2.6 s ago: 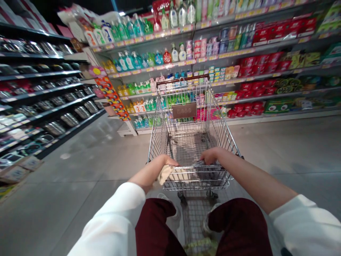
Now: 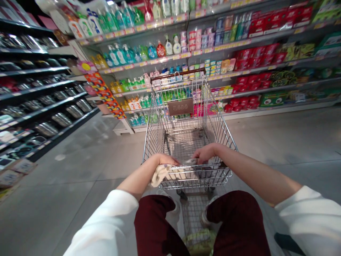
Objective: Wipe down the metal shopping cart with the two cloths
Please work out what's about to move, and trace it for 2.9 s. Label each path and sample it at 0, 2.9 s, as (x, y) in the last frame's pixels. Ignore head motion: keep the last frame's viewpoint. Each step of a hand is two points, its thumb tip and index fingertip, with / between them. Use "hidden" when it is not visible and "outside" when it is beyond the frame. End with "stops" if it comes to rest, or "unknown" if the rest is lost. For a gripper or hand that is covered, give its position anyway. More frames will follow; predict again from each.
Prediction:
cream cloth: (163, 174) (154, 172)
grey patterned cloth: (201, 170) (232, 200)
left hand: (182, 169)/(182, 172) (170, 160)/(167, 169)
right hand: (199, 170)/(195, 169) (242, 194)/(235, 191)

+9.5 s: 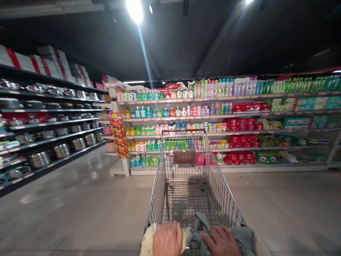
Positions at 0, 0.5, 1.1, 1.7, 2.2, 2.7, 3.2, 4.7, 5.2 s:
cream cloth: (160, 238) (162, 241) (177, 241) (181, 244) (179, 244) (186, 245) (186, 243) (187, 241) (169, 216)
grey patterned cloth: (224, 236) (225, 237) (235, 237) (217, 235) (220, 236) (219, 233) (217, 230) (215, 228) (213, 226)
left hand: (178, 225)/(178, 234) (175, 231)/(176, 240) (192, 229)/(194, 238) (190, 243)/(190, 239) (191, 231)/(191, 238) (197, 234)/(197, 241) (196, 235)/(196, 241) (196, 236)/(195, 241) (164, 200)/(164, 211)
right hand: (211, 243)/(201, 235) (221, 255)/(202, 237) (217, 250)/(209, 243) (216, 241)/(205, 234) (210, 231)/(203, 231) (211, 227)/(203, 224) (212, 225)/(204, 222) stops

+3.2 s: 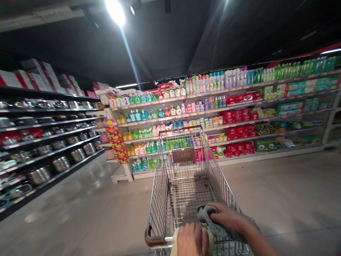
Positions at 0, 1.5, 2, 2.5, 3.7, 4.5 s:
cream cloth: (191, 240) (191, 238) (171, 217) (179, 239) (198, 232) (201, 223)
left hand: (200, 231)/(201, 236) (200, 232)/(200, 237) (164, 202)/(166, 212) (200, 224)/(202, 231) (195, 230)/(190, 233) (203, 225)/(200, 232)

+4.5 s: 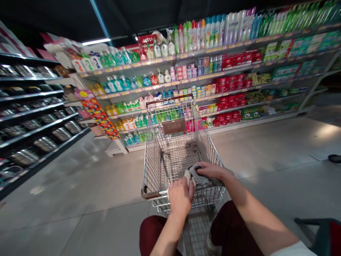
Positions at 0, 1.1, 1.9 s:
grey patterned cloth: (202, 177) (213, 156) (214, 167)
left hand: (189, 182)/(186, 186) (188, 181)/(186, 185) (181, 184)/(179, 188)
right hand: (198, 173)/(194, 173) (210, 149)/(212, 150) (217, 165)/(216, 161)

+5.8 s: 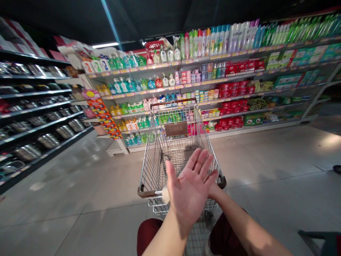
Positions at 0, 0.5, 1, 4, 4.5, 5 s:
cream cloth: (166, 194) (166, 194) (180, 189) hidden (185, 201) (143, 205)
grey patterned cloth: hidden (195, 188) (190, 186) (198, 194) (200, 204) (251, 193)
left hand: (168, 160)/(200, 151) (179, 165)/(192, 161) (186, 189)/(183, 178) unknown

